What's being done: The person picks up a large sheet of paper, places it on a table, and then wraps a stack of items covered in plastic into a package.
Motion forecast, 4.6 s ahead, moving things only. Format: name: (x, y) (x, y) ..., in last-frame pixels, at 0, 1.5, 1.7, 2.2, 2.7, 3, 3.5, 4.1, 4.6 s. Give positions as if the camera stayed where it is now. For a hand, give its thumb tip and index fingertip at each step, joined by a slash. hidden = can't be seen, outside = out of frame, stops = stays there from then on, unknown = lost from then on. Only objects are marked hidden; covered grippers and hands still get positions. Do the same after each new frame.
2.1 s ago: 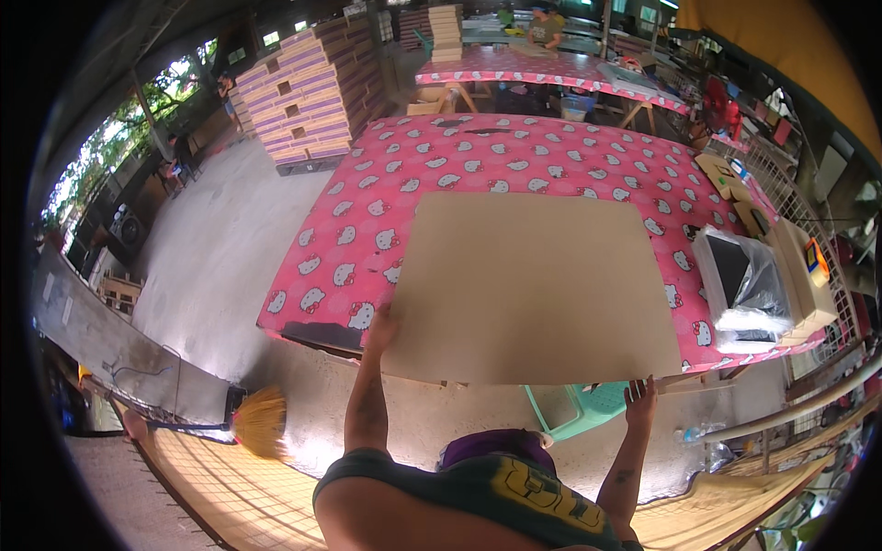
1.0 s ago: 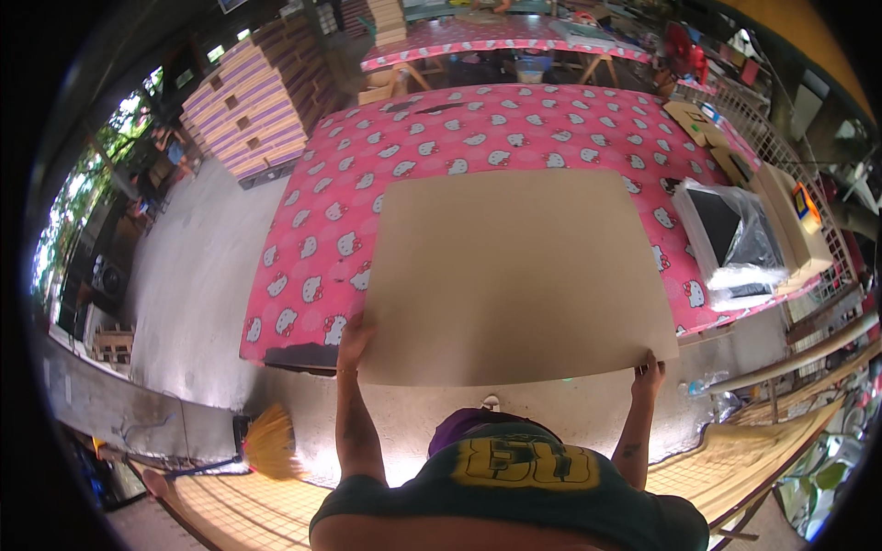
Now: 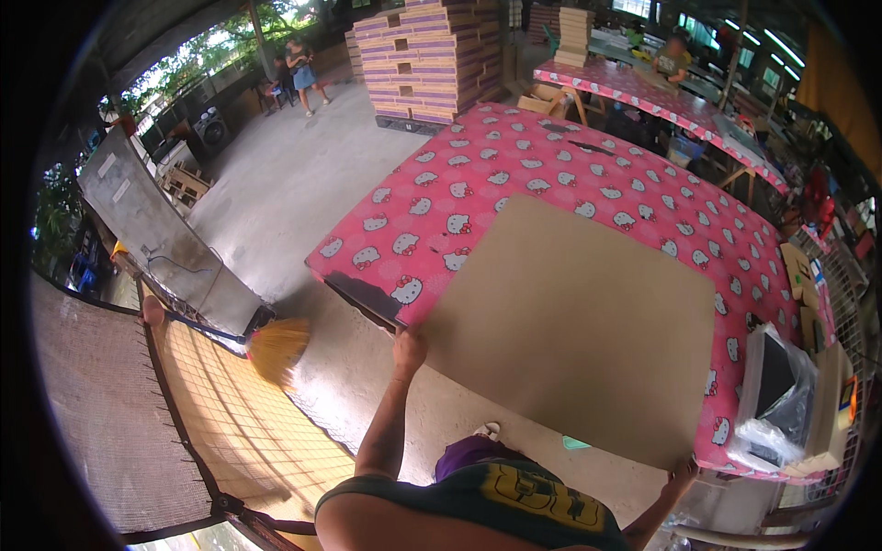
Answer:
stack of plastic-wrapped black items: (776, 393) (776, 393) (776, 393) (776, 393) (776, 393) (780, 389) (765, 388) (758, 391) (761, 399)
left hand: (415, 335)/(417, 321) (424, 331)/(416, 322) (419, 325)/(416, 320) (463, 293)/(458, 278) (729, 374)/(739, 367) (783, 398)/(792, 386) (751, 352)/(738, 360) (770, 383)/(762, 374) (763, 414)/(767, 375)
right hand: (684, 454)/(687, 453) (691, 440)/(691, 440) (689, 444)/(690, 445) (698, 452)/(709, 451) (759, 410)/(776, 407) (741, 409)/(753, 401) (746, 422)/(761, 416) (776, 446)/(768, 442) (775, 445)/(762, 428)

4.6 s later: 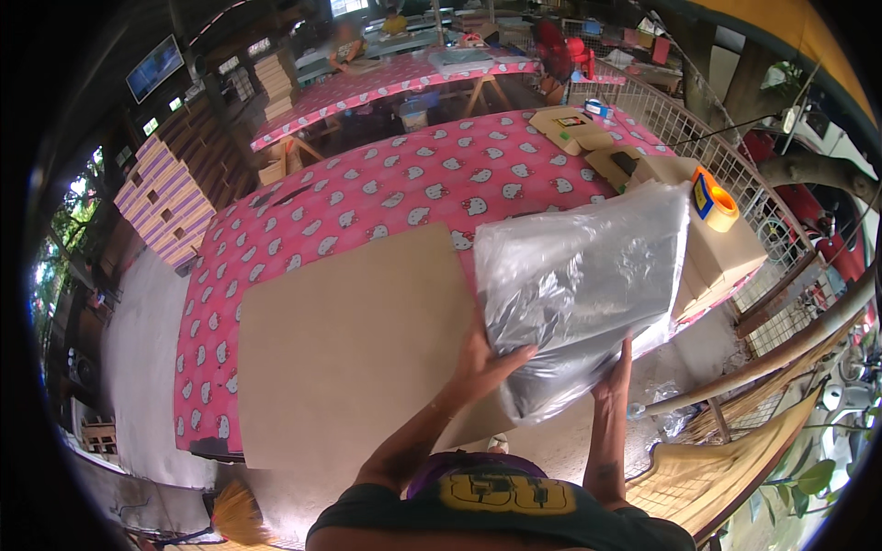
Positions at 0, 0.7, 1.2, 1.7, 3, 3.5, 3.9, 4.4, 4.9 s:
stack of plastic-wrapped black items: (579, 296) (372, 348) (360, 352) (337, 366) stops
left hand: (532, 350)/(507, 304) (290, 426)/(281, 405) (286, 397)/(288, 392) (261, 402)/(262, 380) (238, 306)/(230, 268) (267, 332)/(256, 278) (249, 319)/(240, 261) (268, 337)/(265, 299) (293, 352)/(292, 330)
right hand: (632, 332)/(605, 322) (420, 391)/(405, 372) (342, 463)/(337, 444) (333, 386)/(321, 328) (334, 389)/(325, 330) (334, 391)/(326, 328) (333, 386)/(330, 321) (333, 390)/(330, 324) (273, 317)/(273, 211)

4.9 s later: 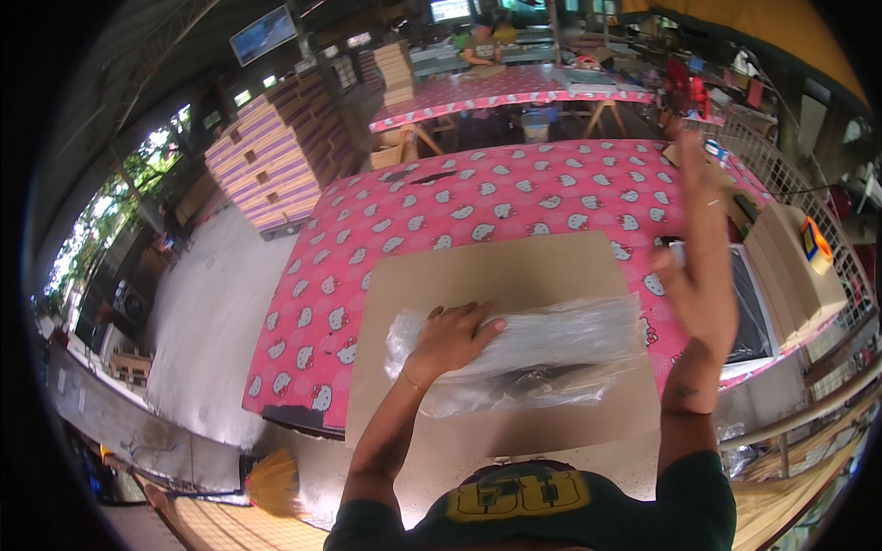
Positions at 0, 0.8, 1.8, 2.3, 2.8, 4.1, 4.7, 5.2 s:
left hand: (502, 324)/(492, 302) (500, 292)/(488, 248) (503, 318)/(490, 277) (518, 330)/(509, 295) (483, 323)/(469, 296) (510, 301)/(489, 237) (514, 333)/(502, 294) (508, 330)/(499, 293)
right hand: (605, 268)/(645, 169) (535, 336)/(552, 309) (529, 347)/(543, 320) (526, 345)/(542, 319) (527, 340)/(545, 317) (535, 343)/(551, 320) (525, 345)/(543, 322) (527, 339)/(546, 317)

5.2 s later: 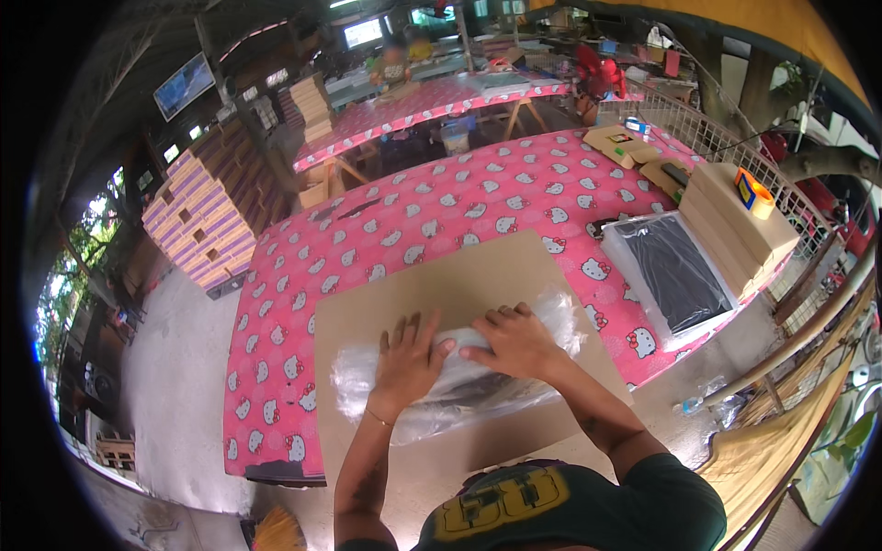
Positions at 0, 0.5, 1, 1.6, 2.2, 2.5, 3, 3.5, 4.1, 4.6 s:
stack of plastic-wrapped black items: (460, 372) (461, 373) (462, 373) (468, 376) (476, 331) (481, 338) (487, 336) (475, 333) (489, 334) (481, 337)
left hand: (446, 349)/(431, 315) (437, 342)/(424, 310) (451, 354)/(435, 326) (473, 400)/(450, 349) (436, 389)/(400, 348) (453, 390)/(435, 366) (453, 396)/(444, 375) (398, 388)/(389, 352) (462, 292)/(449, 245) (474, 290)/(460, 249)
right hand: (466, 353)/(482, 328) (469, 359)/(480, 330) (471, 356)/(481, 329) (568, 366)/(572, 316) (490, 350)/(504, 259) (433, 364)/(436, 293) (479, 293)/(477, 196) (485, 341)/(473, 272) (485, 343)/(478, 277) (486, 343)/(482, 274)

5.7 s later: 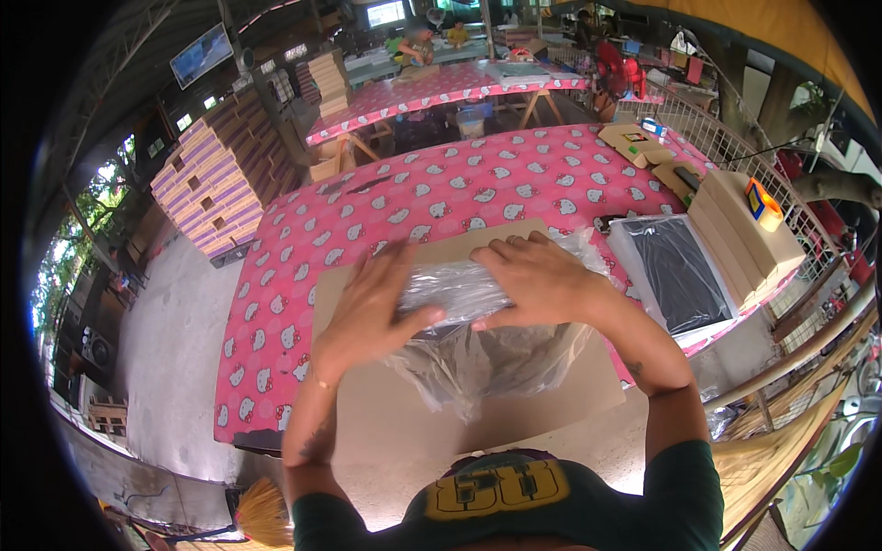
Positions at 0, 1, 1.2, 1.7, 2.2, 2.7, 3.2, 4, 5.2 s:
stack of plastic-wrapped black items: (471, 317) (465, 316) (479, 335) (446, 349) (411, 346) (405, 345) (400, 346) (395, 352) (395, 354)
left hand: (437, 315)/(410, 242) (442, 357)/(397, 301) (469, 353)/(440, 305) (480, 356)/(452, 307) (412, 379)/(372, 349) (386, 380)/(362, 368) (380, 375)/(362, 362) (379, 393)/(363, 381) (387, 403)/(364, 385)
right hand: (484, 327)/(488, 259) (567, 337)/(582, 280) (569, 357)/(579, 320) (488, 365)/(465, 287) (399, 372)/(383, 329) (393, 325)/(399, 313) (396, 332)/(401, 316) (388, 337)/(398, 326) (382, 344)/(388, 324)

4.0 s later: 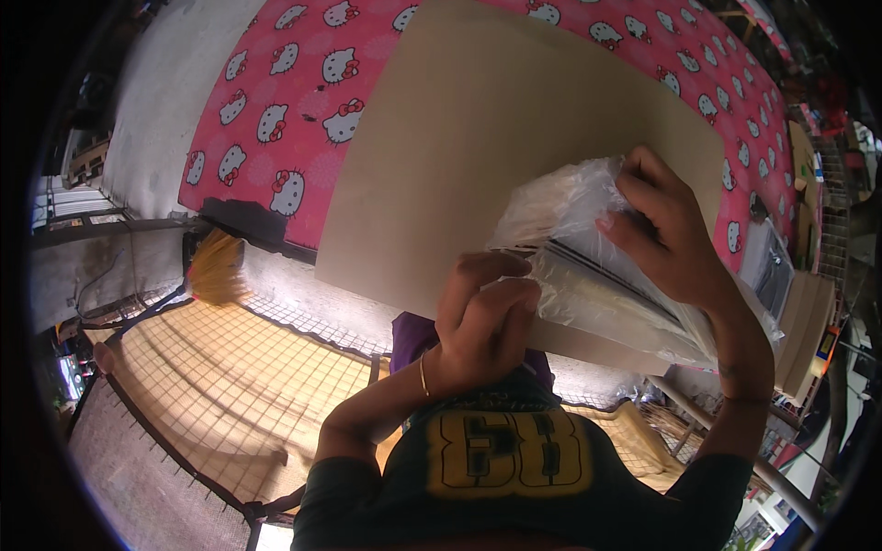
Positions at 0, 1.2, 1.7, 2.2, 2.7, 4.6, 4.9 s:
stack of plastic-wrapped black items: (606, 262) (605, 264) (607, 256) (602, 261) (602, 265) (659, 292) (664, 296)
left hand: (524, 293)/(524, 281) (523, 309)/(510, 276) (526, 291)/(514, 269) (546, 299)/(530, 261) (542, 310)/(523, 275) (516, 286)/(503, 257) (511, 295)/(505, 268)
right hand: (601, 219)/(625, 210) (596, 234)/(618, 199) (603, 242)/(602, 229) (593, 279)/(592, 257) (585, 290)/(589, 263) (572, 284)/(570, 254) (568, 287)/(566, 252)

